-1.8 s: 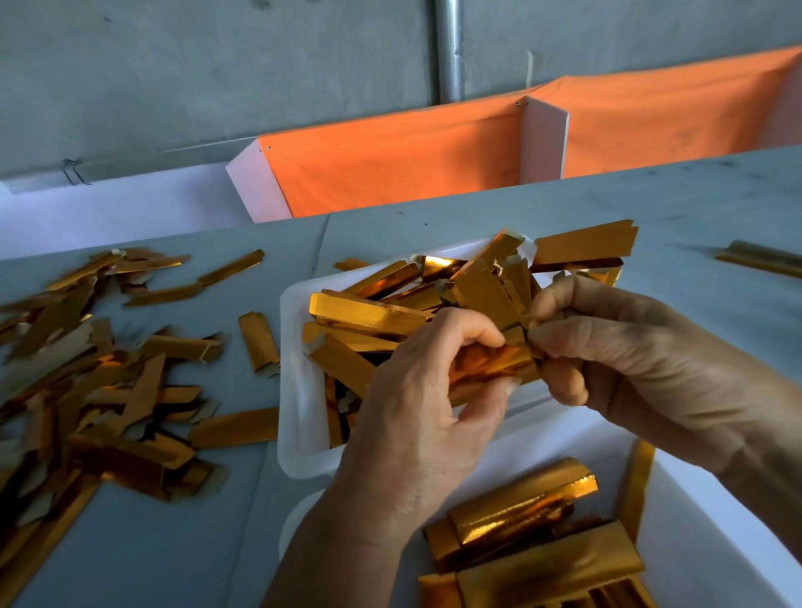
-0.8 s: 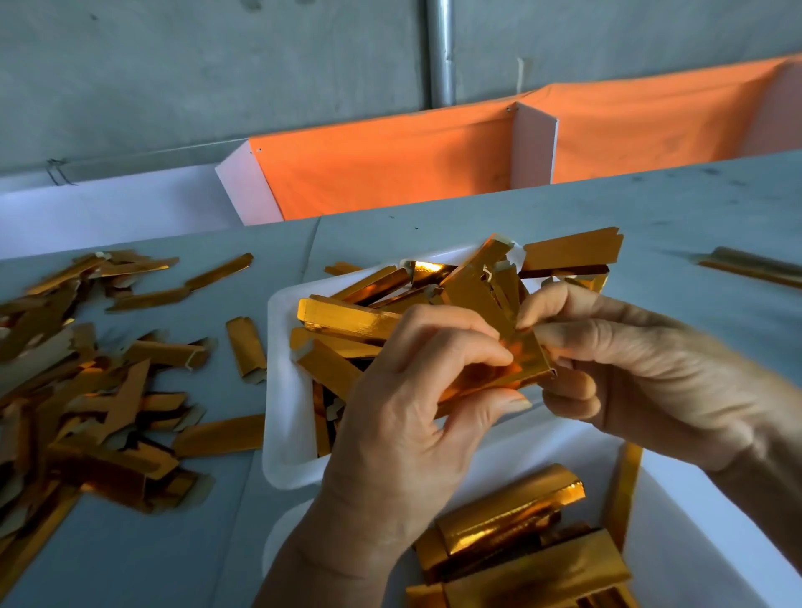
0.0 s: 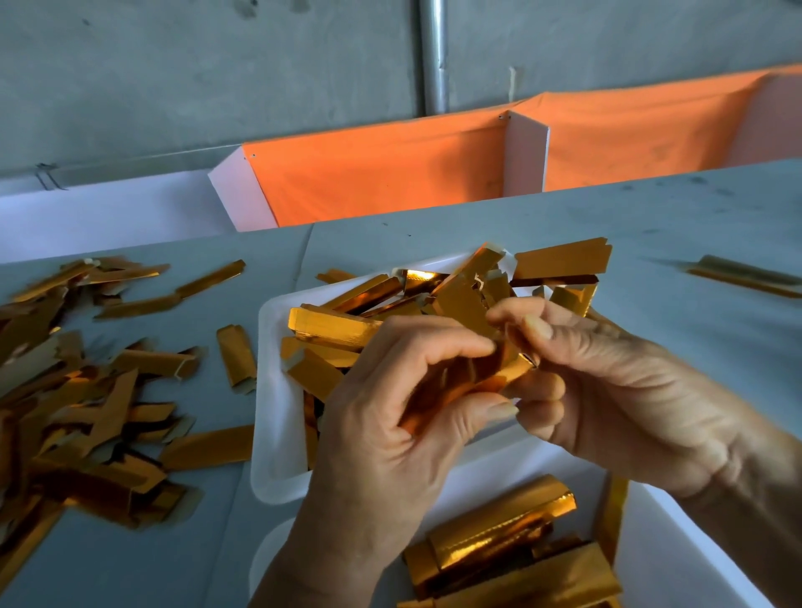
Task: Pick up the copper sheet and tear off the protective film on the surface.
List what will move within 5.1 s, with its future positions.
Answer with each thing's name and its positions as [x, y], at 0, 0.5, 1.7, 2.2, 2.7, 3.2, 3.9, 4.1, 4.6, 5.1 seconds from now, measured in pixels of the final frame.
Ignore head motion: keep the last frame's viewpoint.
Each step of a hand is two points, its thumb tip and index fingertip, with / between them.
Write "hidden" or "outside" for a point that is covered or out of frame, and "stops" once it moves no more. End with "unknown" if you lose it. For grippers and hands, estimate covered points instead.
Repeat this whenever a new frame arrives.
small copper-gold foil carton: [470, 381] [476, 376] [479, 380] [478, 377] [473, 382] [478, 384] [484, 385] [486, 385] [486, 374] [491, 375]
left hand: [505, 391]/[493, 343] [503, 384]/[502, 343] [497, 387]/[496, 352] [497, 382]/[491, 340] [494, 380]/[483, 347] [500, 385]/[493, 353] [498, 381]/[497, 350] [503, 388]/[505, 352] [497, 378]/[504, 322] [491, 375]/[490, 313]
right hand: [545, 334]/[496, 318] [548, 379]/[517, 363] [510, 368]/[529, 361] [554, 353]/[505, 341] [569, 355]/[507, 345] [547, 368]/[508, 347] [545, 347]/[502, 333] [557, 345]/[512, 338] [548, 332]/[504, 333] [559, 345]/[503, 327]

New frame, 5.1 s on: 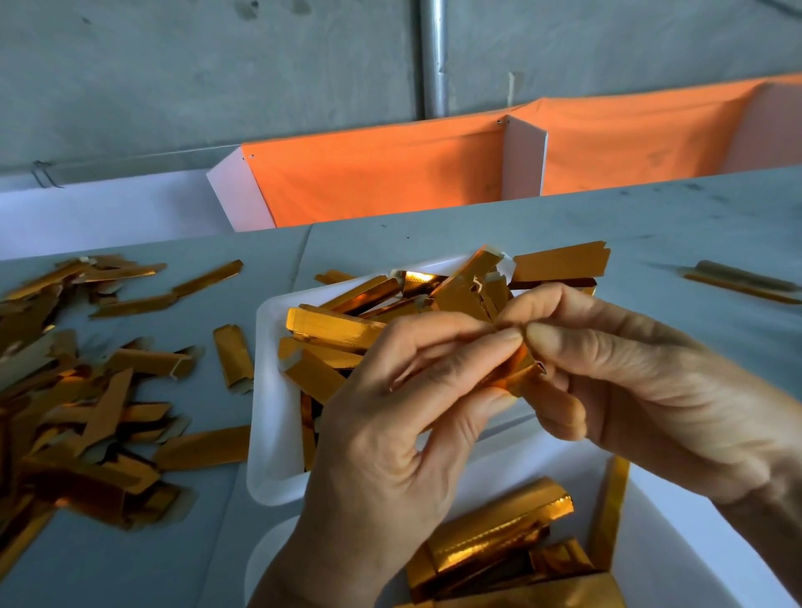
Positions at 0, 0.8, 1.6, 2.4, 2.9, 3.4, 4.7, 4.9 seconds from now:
small copper-gold foil carton: [491, 376] [480, 379] [463, 375] [462, 374] [453, 384] [463, 378] [475, 376] [482, 369]
left hand: [491, 376]/[490, 315] [496, 375]/[490, 344] [481, 372]/[477, 338] [480, 376]/[479, 337] [482, 367]/[488, 338] [496, 364]/[498, 285] [549, 411]/[503, 280] [528, 400]/[511, 281]
right hand: [560, 346]/[503, 328] [543, 377]/[513, 346] [550, 388]/[512, 348] [529, 365]/[523, 349] [532, 345]/[529, 358] [540, 347]/[529, 356] [531, 325]/[528, 352] [544, 335]/[496, 326]

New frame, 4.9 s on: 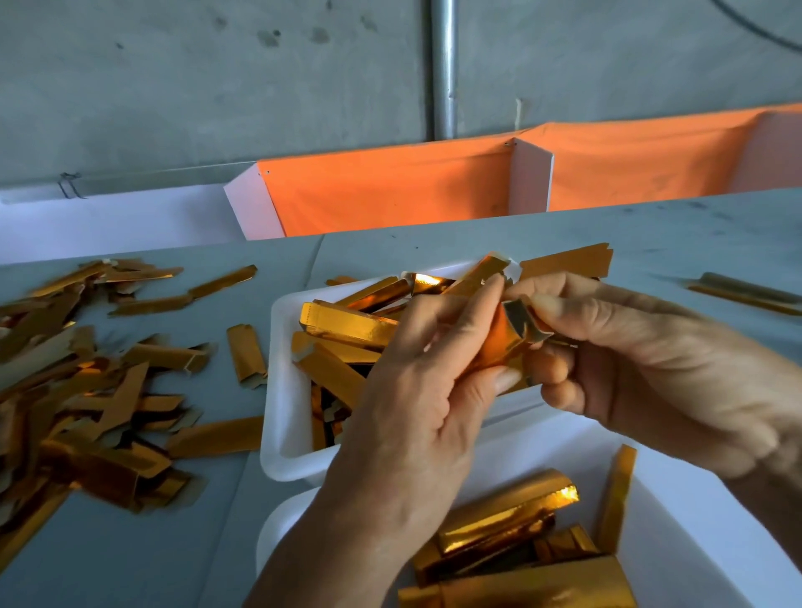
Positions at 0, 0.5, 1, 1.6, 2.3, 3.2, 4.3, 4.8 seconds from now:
small copper-gold foil carton: [490, 341] [476, 346] [480, 353] [478, 356] [468, 351] [468, 354] [479, 362] [482, 362]
left hand: [533, 367]/[518, 261] [512, 355]/[509, 317] [515, 367]/[510, 324] [518, 374]/[512, 328] [507, 368]/[500, 325] [504, 365]/[497, 327] [511, 373]/[505, 338] [510, 370]/[507, 334]
right hand: [548, 306]/[503, 302] [565, 314]/[553, 309] [549, 323]/[540, 323] [539, 338]/[547, 329] [571, 350]/[532, 311] [546, 339]/[542, 328] [527, 358]/[542, 340] [541, 339]/[544, 329]

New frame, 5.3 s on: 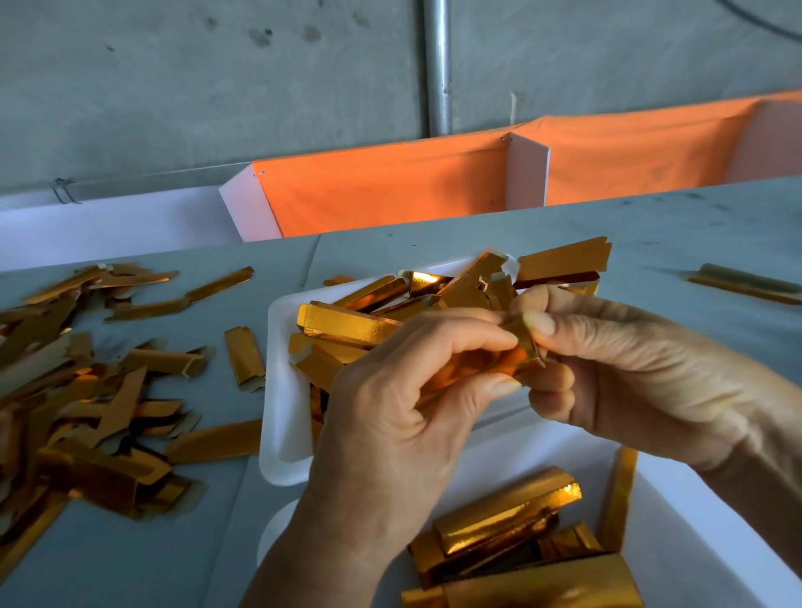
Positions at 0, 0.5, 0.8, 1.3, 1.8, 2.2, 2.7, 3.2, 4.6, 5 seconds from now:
small copper-gold foil carton: [476, 364] [462, 349] [468, 345] [443, 342] [483, 349] [477, 349] [482, 364] [491, 356] [511, 368] [509, 379]
left hand: [512, 373]/[510, 334] [515, 366]/[508, 308] [545, 376]/[522, 306] [457, 331]/[442, 293] [468, 345]/[499, 297] [536, 371]/[517, 298] [525, 382]/[520, 328] [523, 367]/[530, 313] unknown
right hand: [549, 338]/[522, 327] [505, 319]/[483, 358] [513, 346]/[510, 349] [445, 432]/[461, 376] [512, 313]/[523, 293] [525, 314]/[532, 304] [528, 319]/[504, 297] [579, 343]/[534, 325] [567, 343]/[530, 327] [538, 334]/[529, 349]

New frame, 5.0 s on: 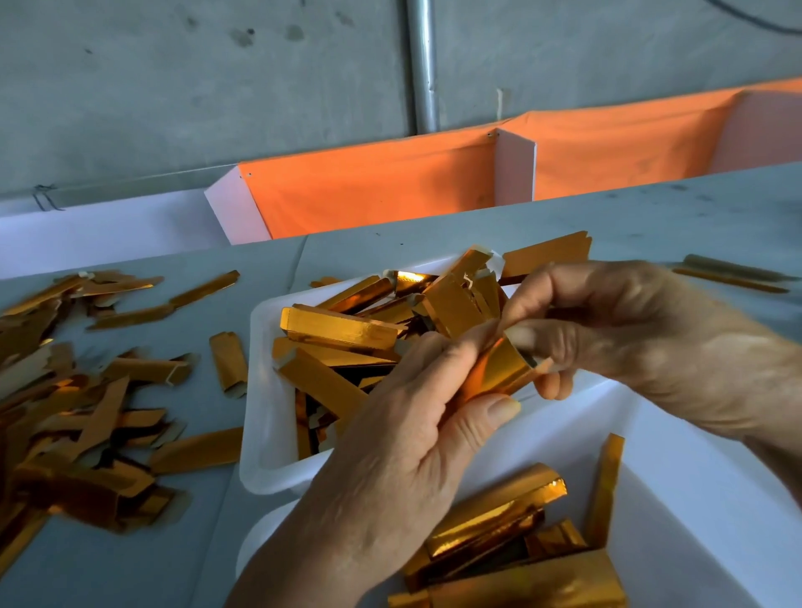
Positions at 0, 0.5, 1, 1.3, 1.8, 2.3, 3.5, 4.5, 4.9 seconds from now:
small copper-gold foil carton: [486, 379] [478, 381] [468, 373] [462, 370] [470, 381] [470, 383] [475, 400] [463, 385] [459, 380]
left hand: [518, 395]/[531, 323] [530, 414]/[491, 359] [525, 404]/[482, 380] [511, 395]/[471, 373] [522, 410]/[485, 385] [525, 414]/[486, 384] [529, 434]/[493, 405] unknown
right hand: [512, 333]/[505, 348] [532, 350]/[528, 330] [540, 329]/[518, 316] [555, 341]/[513, 330] [538, 312]/[532, 302] [557, 353]/[531, 341] unknown

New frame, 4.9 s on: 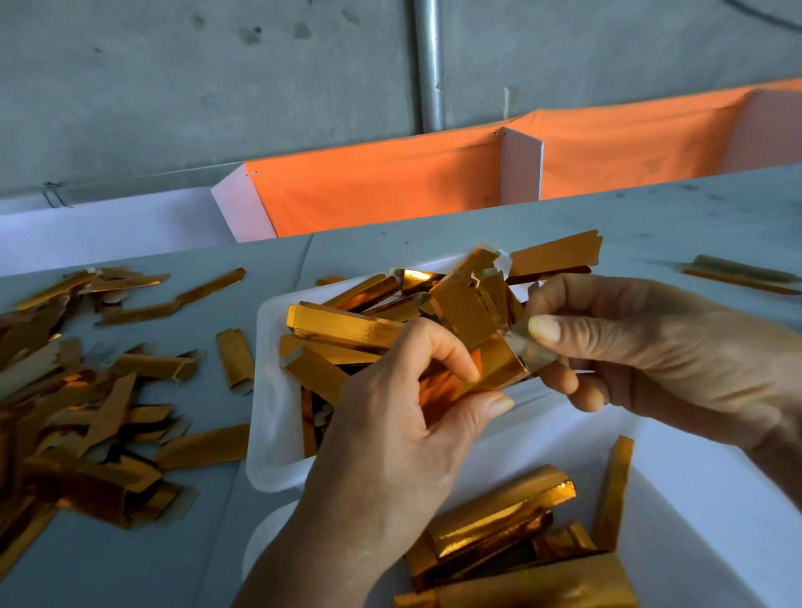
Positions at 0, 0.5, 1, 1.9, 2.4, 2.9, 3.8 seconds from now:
left hand: [531, 395]/[481, 379] [526, 409]/[477, 385] [540, 401]/[477, 382] [529, 412]/[484, 368] [536, 412]/[492, 356] [527, 405]/[490, 358] [524, 407]/[513, 356]
right hand: [558, 345]/[539, 342] [515, 327]/[538, 353] [515, 340]/[506, 346] [572, 364]/[526, 329] [549, 361]/[528, 337] [530, 357]/[518, 340] [542, 359]/[527, 352]

